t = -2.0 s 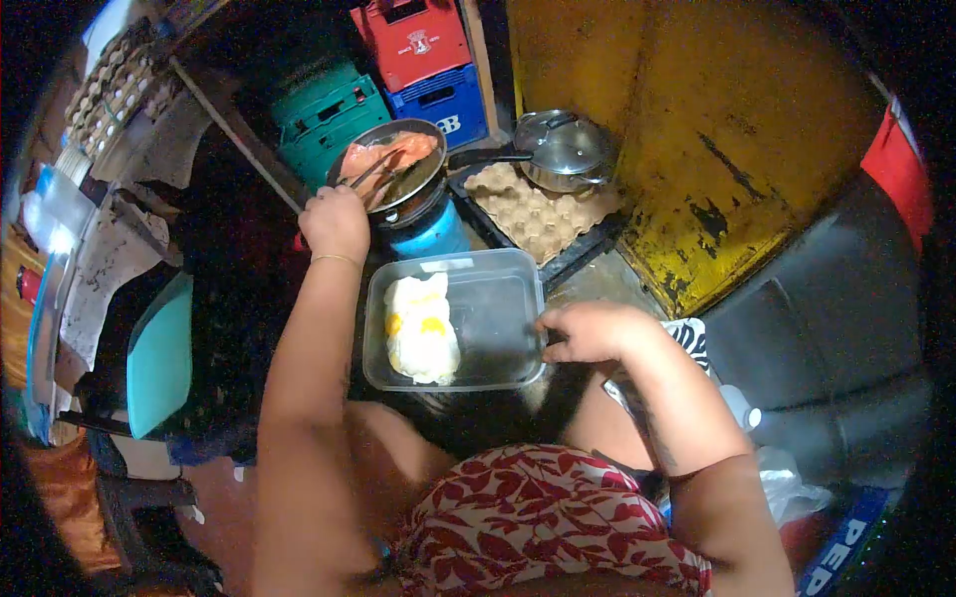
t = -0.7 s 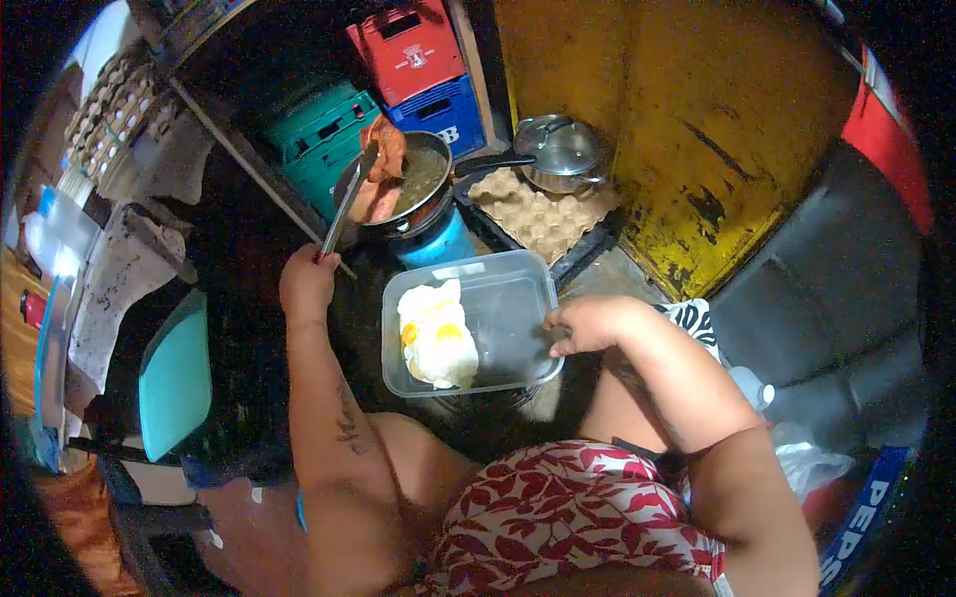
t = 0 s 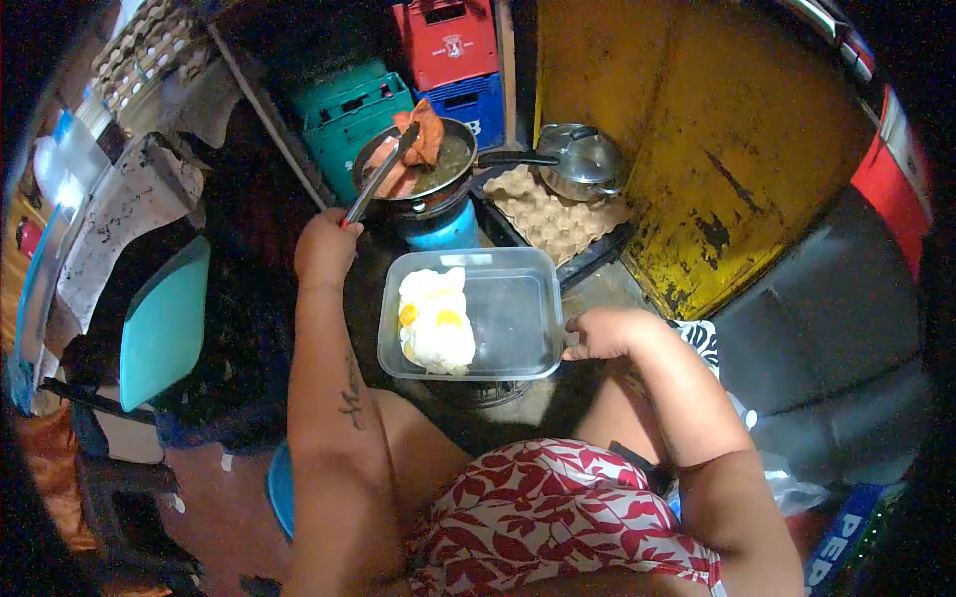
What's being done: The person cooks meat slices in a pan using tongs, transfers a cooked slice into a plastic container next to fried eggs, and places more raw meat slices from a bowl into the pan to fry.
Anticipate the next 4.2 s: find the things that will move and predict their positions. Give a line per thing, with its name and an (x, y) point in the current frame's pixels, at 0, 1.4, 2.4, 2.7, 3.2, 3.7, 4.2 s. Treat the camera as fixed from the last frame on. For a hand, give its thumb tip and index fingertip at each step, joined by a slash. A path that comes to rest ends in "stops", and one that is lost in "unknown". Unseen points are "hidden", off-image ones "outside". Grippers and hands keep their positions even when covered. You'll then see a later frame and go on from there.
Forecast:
metal tongs with red handle tips: (379, 178) (367, 184) (373, 194) (414, 257) (473, 308) (491, 322) (477, 308)
reddish fried meat slices: (423, 134) (415, 142) (431, 144) (486, 215) (510, 278) (527, 287) (532, 293)
left hand: (357, 225)/(346, 222) (344, 230)/(332, 227) (338, 252)/(327, 241) (371, 313)/(367, 300) (439, 336)/(434, 336) (457, 359)/(440, 349) (442, 336)/(433, 329)
right hand: (566, 360)/(572, 340) (565, 357)/(560, 323) (570, 356)/(565, 323) (571, 357)/(565, 326) (578, 357)/(572, 327) stops

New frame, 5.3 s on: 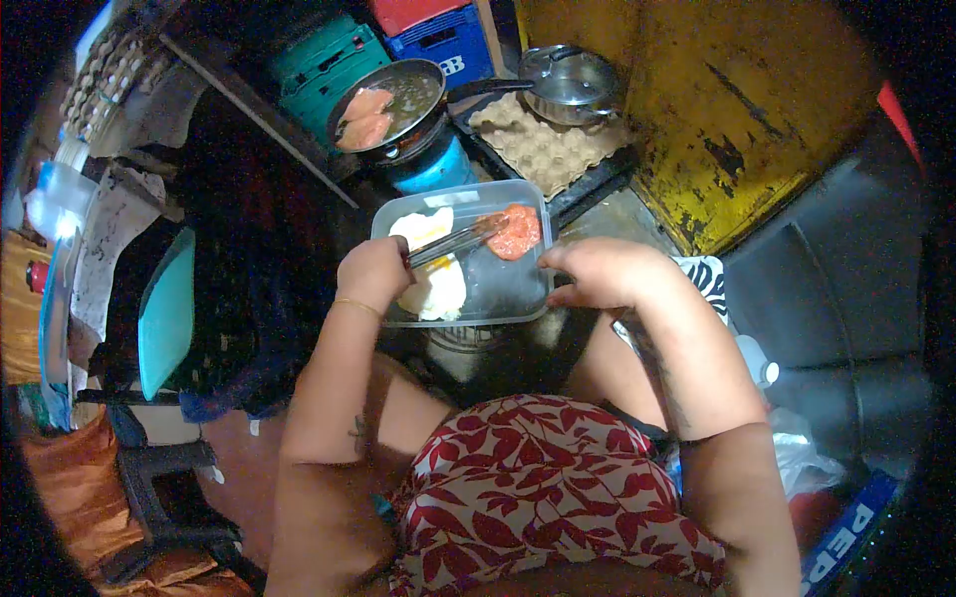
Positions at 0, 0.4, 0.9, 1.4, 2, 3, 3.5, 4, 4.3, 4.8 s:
metal tongs with red handle tips: (448, 245) (435, 248) (417, 249) (448, 266) (444, 267) (438, 234) (433, 228) (323, 235) (242, 373) (321, 481)
reddish fried meat slices: (511, 231) (507, 226) (490, 226) (498, 228) (490, 225) (499, 218) (494, 219) stops
left hand: (412, 279)/(400, 266) (391, 286)/(384, 272) (377, 282)/(375, 275) (401, 292)/(399, 281) (402, 292)/(397, 281) (395, 268)/(388, 257) (397, 253)/(393, 244) (305, 300)/(290, 286) (254, 440)/(238, 427) (335, 513)/(328, 514)

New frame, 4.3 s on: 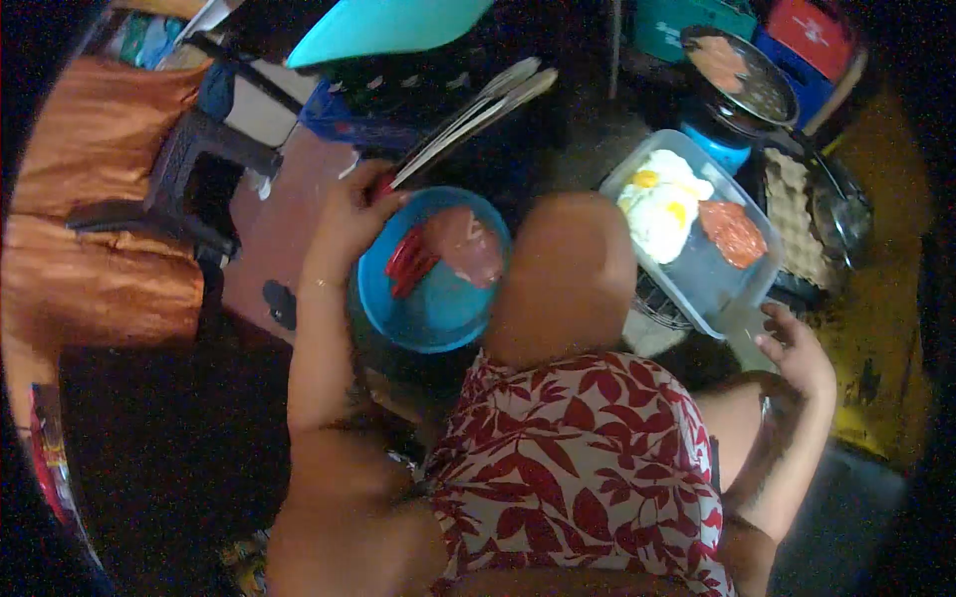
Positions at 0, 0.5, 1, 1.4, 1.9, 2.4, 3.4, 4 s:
metal tongs with red handle tips: (466, 124) (391, 281) (408, 280) (415, 270) (376, 248) (646, 60) (770, 87) (764, 88)
pink ham slice: (448, 228) (448, 228) (447, 227) (449, 225) (437, 209) (693, 63) (764, 83) (769, 87)
left hand: (406, 195)/(395, 167) (375, 321)/(364, 316) (375, 324)/(372, 306) (379, 317)/(377, 299) (321, 301)/(320, 286) (561, 88)/(551, 60) (747, 77)/(738, 78) (732, 78)/(724, 77)
right hand: (759, 343)/(765, 310) (744, 320)/(749, 288) (744, 321)/(750, 291) (745, 322)/(751, 291) (749, 331)/(756, 301) (754, 336)/(762, 302) (776, 355)/(780, 320) (775, 351)/(779, 317)

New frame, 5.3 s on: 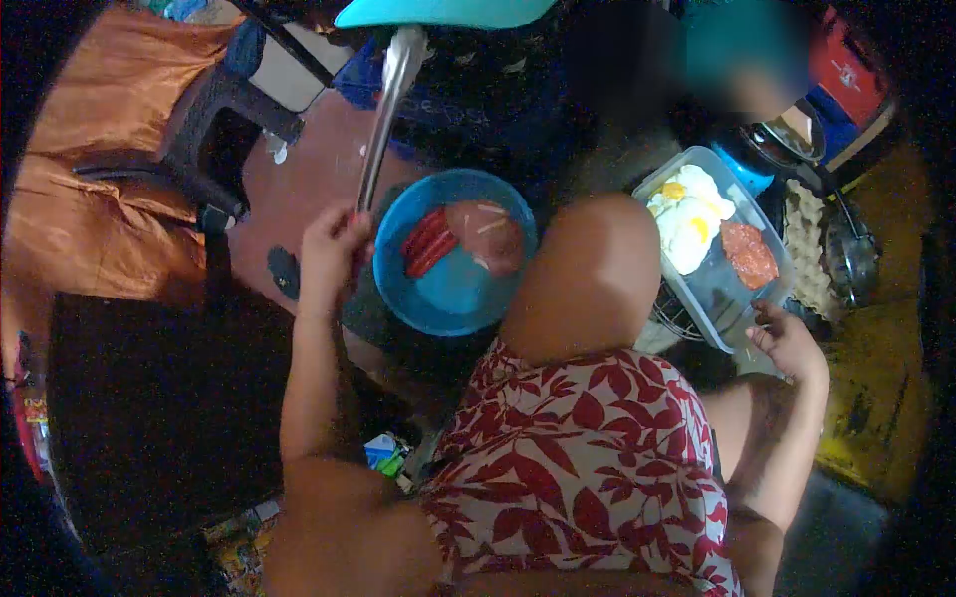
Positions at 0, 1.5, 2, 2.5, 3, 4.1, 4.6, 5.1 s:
metal tongs with red handle tips: (384, 127) (450, 281) (501, 96) (765, 83) (792, 125) (785, 91) (773, 80) (745, 66)
pink ham slice: (497, 243) (506, 247) (600, 81) (787, 96) (793, 143) stops
orange-pink meat slice: (758, 100) (758, 100) (758, 100) (758, 100) (758, 100) (774, 106) stops
left hand: (368, 215)/(368, 211) (412, 320)/(405, 309) (409, 172)/(408, 148) (717, 85)/(709, 65) (753, 104)/(751, 98) (766, 52)/(763, 47) (748, 40)/(738, 34) (703, 52)/(687, 37)
right hand: (750, 335)/(756, 304) (753, 337)/(762, 308) (763, 344)/(772, 313) (772, 365)/(782, 335) stops

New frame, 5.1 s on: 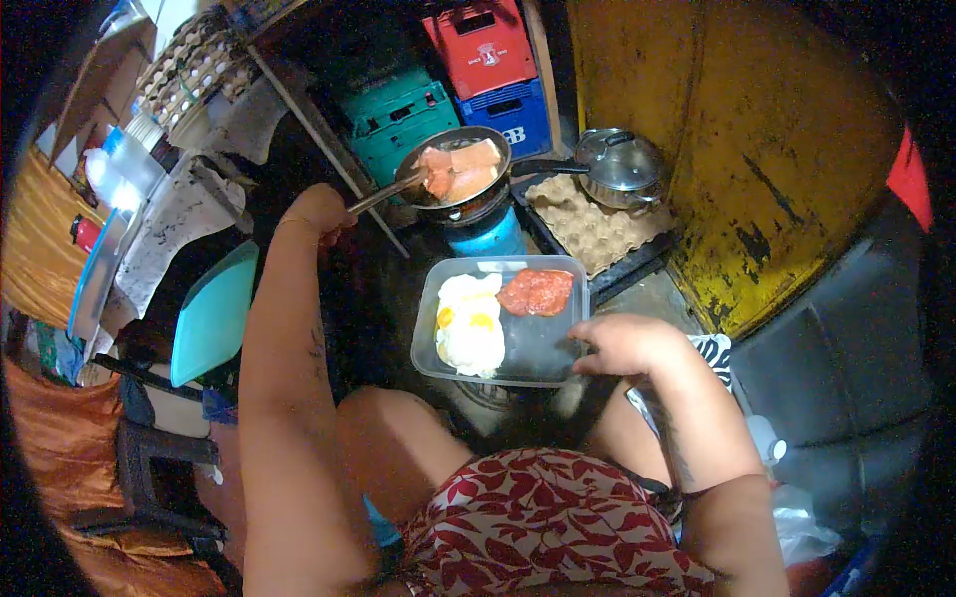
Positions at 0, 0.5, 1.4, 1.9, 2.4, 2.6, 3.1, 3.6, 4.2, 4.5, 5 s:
metal tongs with red handle tips: (382, 194) (390, 183) (418, 187) (405, 166) (416, 174) (412, 173) (410, 160) (401, 175) (404, 199) (408, 188) (435, 175)
left hand: (349, 225)/(333, 228) (357, 193)/(354, 193) (390, 189)/(387, 186) (377, 181)/(372, 180) (391, 198)/(388, 208) (392, 199)/(390, 207) (400, 185)/(400, 195) (382, 202)/(378, 202) (370, 211)/(370, 209) (373, 200)/(373, 200) (404, 187)/(399, 192)
right hand: (580, 372)/(576, 337) (577, 373)/(572, 339) (606, 332)/(604, 300) (598, 348)/(596, 315) (596, 364)/(594, 331) (597, 368)/(594, 334) (595, 373)/(591, 339) (596, 379)/(592, 344) (577, 383)/(572, 346) (523, 394)/(508, 355) (538, 411)/(517, 381)

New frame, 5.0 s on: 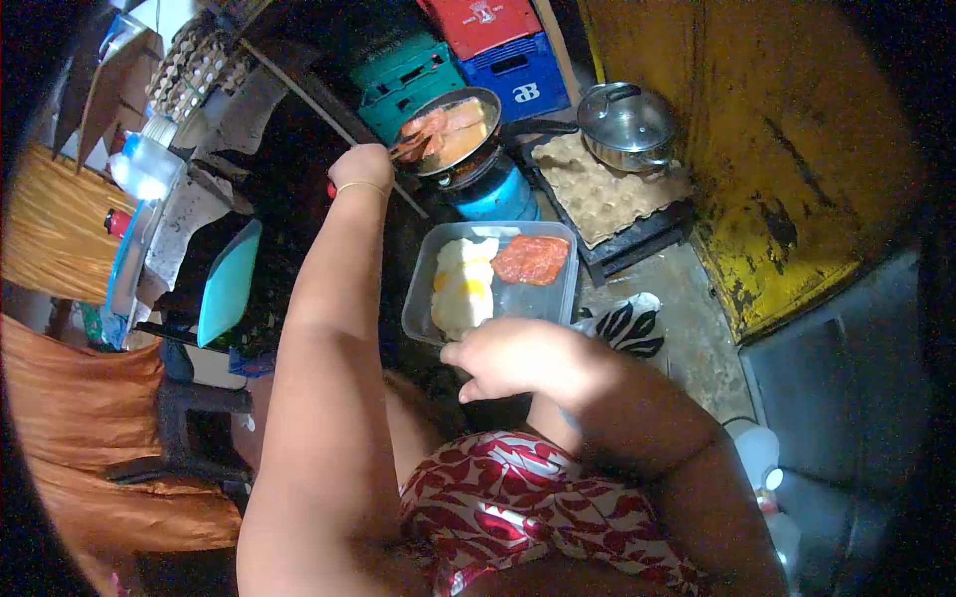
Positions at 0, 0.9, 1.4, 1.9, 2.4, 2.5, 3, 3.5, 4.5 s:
metal tongs with red handle tips: (406, 146) (359, 173) (348, 170) (357, 172) (364, 181) (359, 177) (343, 166) (355, 185) (387, 249)
orange-pink meat slice: (423, 146) (423, 146) (423, 146) (423, 146) (423, 146) (415, 147) (412, 129) (422, 141) (482, 195)
left hand: (373, 162)/(373, 165) (316, 187)/(320, 184) (311, 184)/(315, 182) (318, 168)/(323, 167) (327, 199)/(328, 193) (321, 199)/(323, 196) (310, 202)/(306, 192) (322, 219)/(318, 210) (347, 296)/(348, 286)
right hand: (469, 393)/(458, 359) (482, 394)/(476, 358) (498, 410)/(511, 378) (495, 438)/(494, 400) (494, 432)/(501, 399) (494, 430)/(501, 395) (494, 430)/(498, 399) (494, 432)/(499, 401) (498, 434)/(498, 392)

